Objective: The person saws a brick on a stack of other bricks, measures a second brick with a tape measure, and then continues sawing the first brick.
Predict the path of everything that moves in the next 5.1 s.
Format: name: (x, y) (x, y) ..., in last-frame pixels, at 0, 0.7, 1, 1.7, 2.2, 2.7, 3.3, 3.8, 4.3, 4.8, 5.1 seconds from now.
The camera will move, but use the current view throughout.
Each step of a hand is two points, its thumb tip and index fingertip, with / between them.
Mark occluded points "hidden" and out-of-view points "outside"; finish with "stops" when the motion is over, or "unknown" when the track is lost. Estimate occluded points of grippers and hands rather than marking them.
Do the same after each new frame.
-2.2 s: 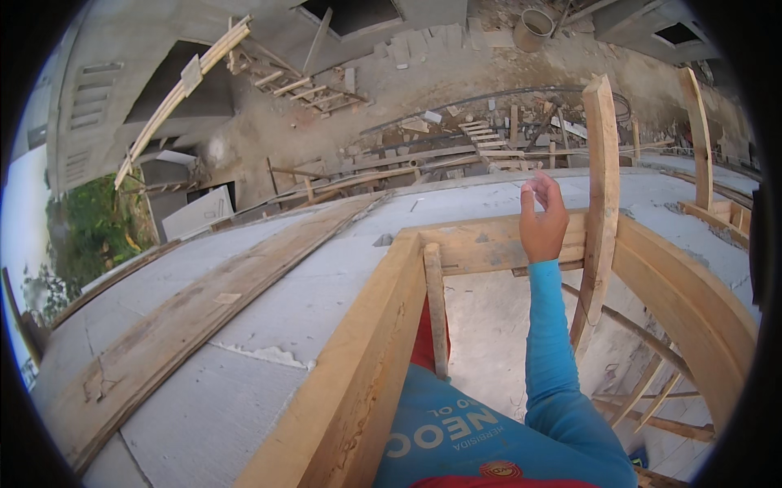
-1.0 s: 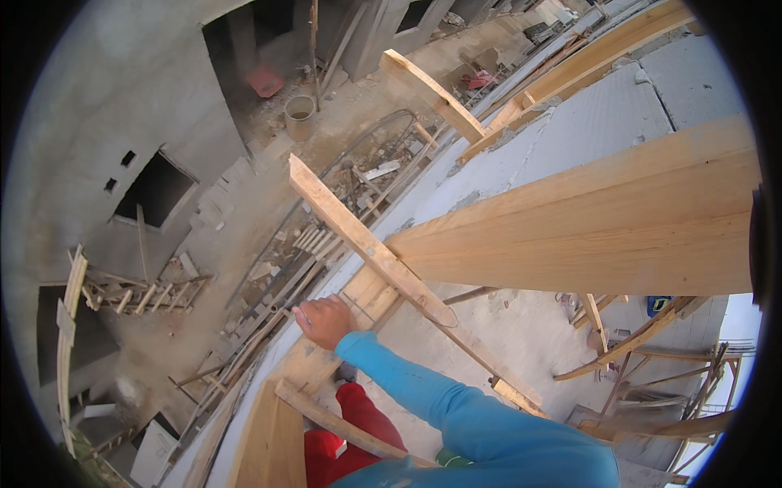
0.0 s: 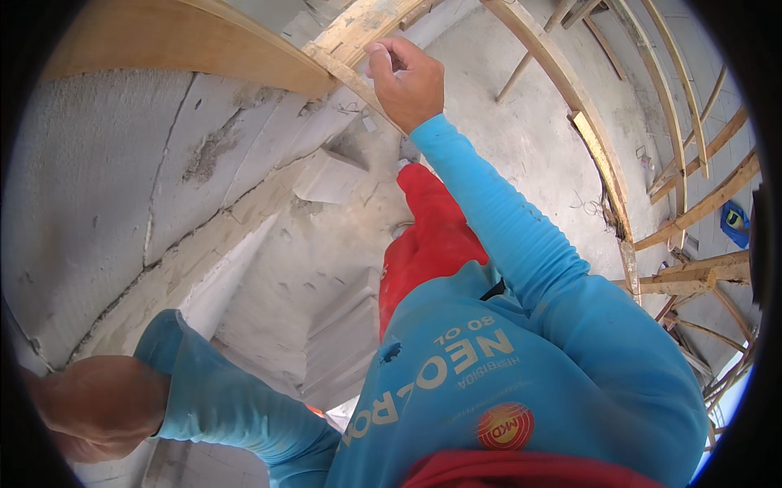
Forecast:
light grey concrete block: (330, 178) (330, 178) (328, 181) (344, 190) (343, 271) (325, 443) (389, 473) (406, 437) (401, 413) (390, 416) (390, 416)
right hand: (372, 54)/(367, 55) (353, 191)/(344, 170) (349, 179)/(323, 155) (366, 187)/(352, 167) (364, 251)/(332, 234) (338, 440)/(300, 450) (408, 458)/(383, 470) (370, 423)/(354, 421) (364, 391)/(339, 378) (322, 386)/(311, 373) (316, 386)/(313, 379)

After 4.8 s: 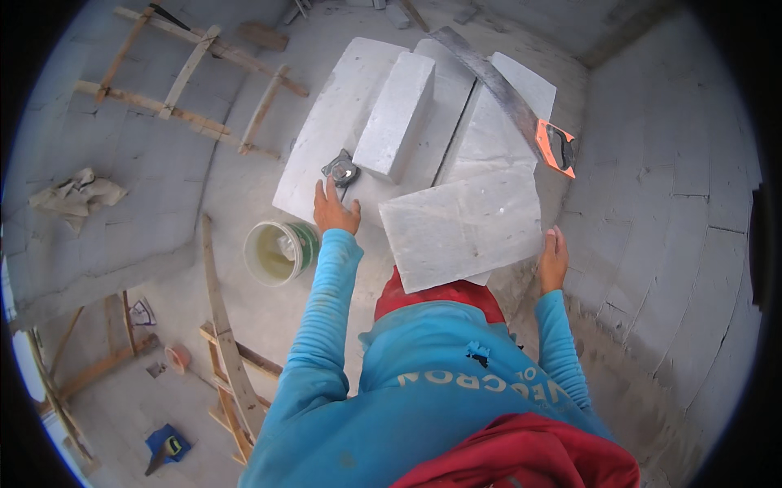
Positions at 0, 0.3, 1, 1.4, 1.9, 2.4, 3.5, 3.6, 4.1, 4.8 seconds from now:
black tape measure with green tape: (341, 171) (346, 168) (345, 266) (404, 278) (405, 281) (371, 297) stops
left hand: (356, 201)/(330, 177) (357, 186)/(338, 151) (335, 270)/(363, 244) (413, 299)/(416, 257) (418, 297)/(414, 276) (403, 284)/(395, 289) stops
right hand: (548, 232)/(552, 227) (559, 258)/(558, 250) (453, 252)/(446, 244) (425, 275)/(422, 275) (469, 269)/(466, 266) (499, 255)/(504, 255) stops

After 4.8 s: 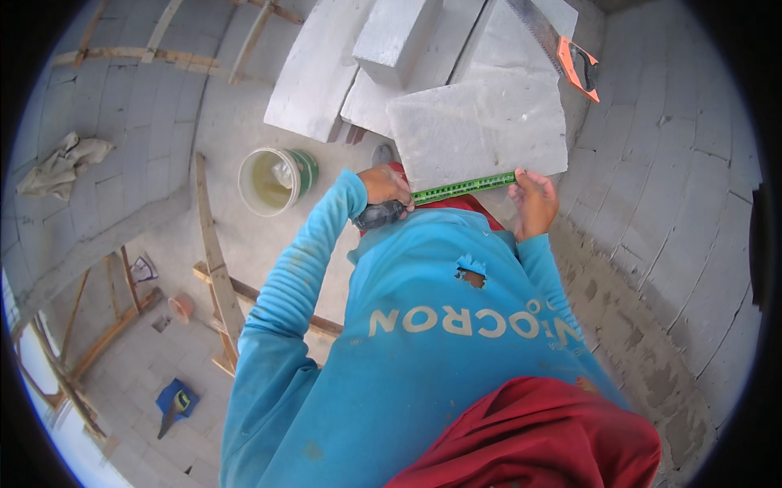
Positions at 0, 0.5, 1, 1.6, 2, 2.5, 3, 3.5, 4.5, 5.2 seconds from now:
black tape measure with green tape: (379, 215) (378, 214) (374, 216) (376, 212) (355, 147) (352, 139) (349, 140) (347, 137) (330, 103) (332, 78)
hand saw with orange handle: (544, 32) (544, 32) (544, 32) (544, 32) (544, 32) (544, 32) (544, 32) (544, 32) (542, 46) (594, 47)
left hand: (410, 202)/(407, 208) (404, 206)/(407, 208) (406, 203)/(404, 208) (408, 198)/(406, 203) (388, 131)/(387, 139) (385, 124)/(383, 131) (384, 125)/(382, 132) (382, 125)/(379, 132) (333, 77)/(315, 67) (417, 110)/(416, 99)
right hand: (519, 170)/(527, 173) (519, 171)/(525, 174) (518, 176)/(520, 178) (520, 171)/(525, 174) (508, 96)/(513, 100) (504, 92)/(509, 95) (504, 89)/(504, 92) (500, 86)/(503, 88) (589, 80)/(605, 82) (636, 108)/(632, 101)

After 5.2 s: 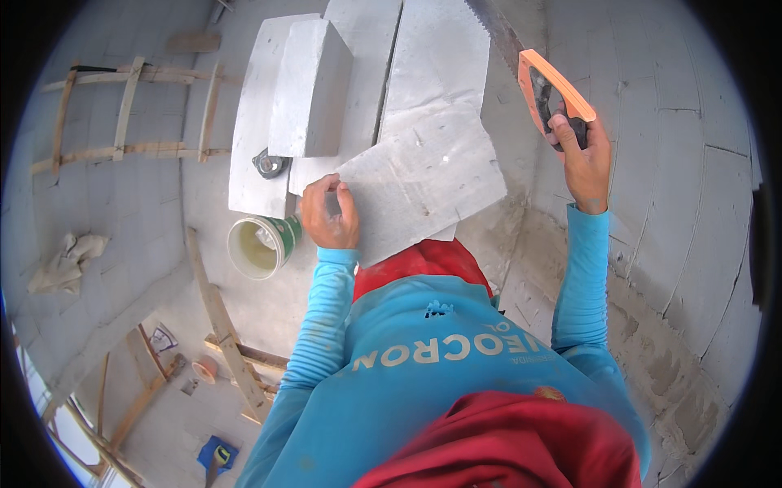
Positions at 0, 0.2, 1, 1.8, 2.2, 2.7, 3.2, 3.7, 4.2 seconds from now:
light grey concrete block: (409, 185) (416, 178) (408, 156) (400, 156) (400, 159) (398, 158) (397, 154) (398, 161) (397, 163)
hand saw with orange handle: (510, 46) (507, 116) (445, 171) (442, 183) (445, 185) (458, 213) (465, 229) (470, 234) (464, 226)
left hand: (341, 185)/(335, 176) (393, 149)/(383, 134) (393, 112)/(379, 116) (393, 110)/(379, 114) (393, 109)/(378, 112) (390, 109)/(374, 113) (387, 108)/(372, 112) (406, 135)/(379, 111) (406, 134)/(380, 110)
right hand: (560, 111)/(558, 100) (547, 202)/(541, 188) (483, 267)/(493, 252) (480, 274)/(492, 262) (485, 278)/(497, 266) (494, 310)/(505, 300) (495, 322)/(507, 311) (500, 324)/(509, 314) (495, 316)/(505, 307)

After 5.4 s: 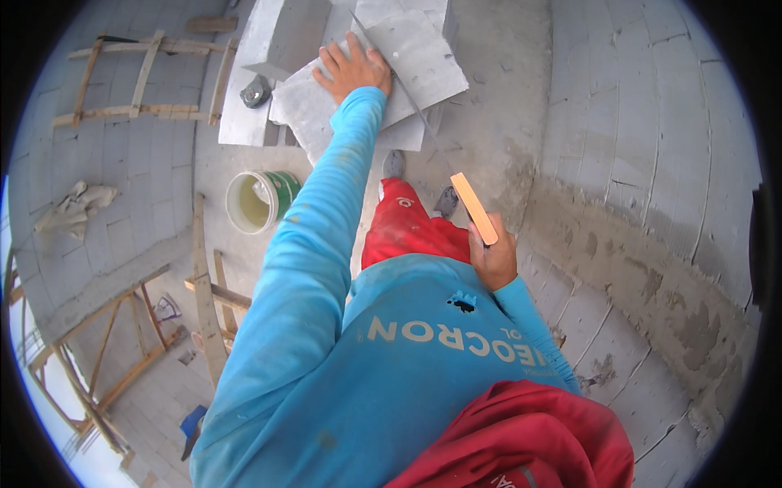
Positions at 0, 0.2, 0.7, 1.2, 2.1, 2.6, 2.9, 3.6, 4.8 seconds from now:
hand saw with orange handle: (426, 124) (428, 133) (424, 122) (423, 121) (428, 136) (432, 144) (426, 132) (425, 125) (425, 121)

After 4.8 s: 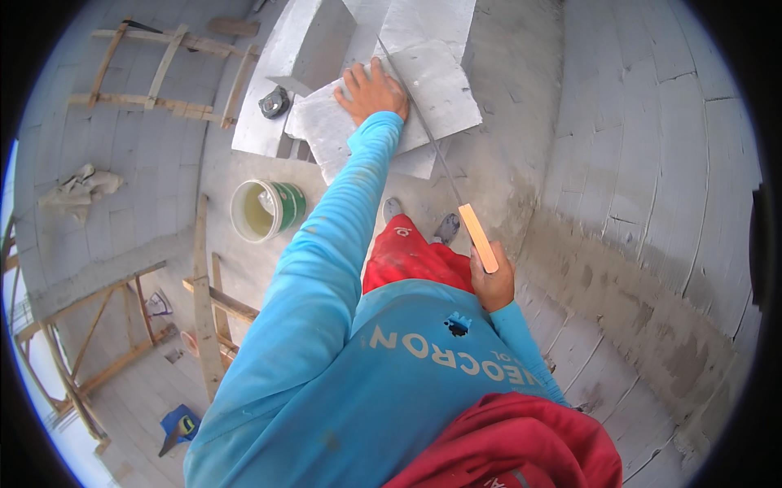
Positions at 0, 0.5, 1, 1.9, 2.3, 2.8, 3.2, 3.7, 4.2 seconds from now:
hand saw with orange handle: (436, 150) (437, 151) (436, 149) (426, 135) (423, 129) (435, 149) (429, 134) (426, 136) (433, 143)
left hand: (386, 77)/(373, 59) (386, 79)/(374, 60) (383, 76)/(372, 57) (382, 80)/(372, 62) (384, 79)/(373, 61) (382, 78)/(372, 61) (384, 78)/(371, 59) (329, 139)/(314, 142) (332, 121)/(314, 122)
right hand: (468, 246)/(479, 247) (471, 250)/(482, 252) (469, 248)/(479, 248) (461, 233)/(471, 234) (462, 225)/(472, 228) (469, 246)/(479, 248) (464, 226)/(474, 227) (460, 228)/(469, 221) (464, 249)/(481, 218)

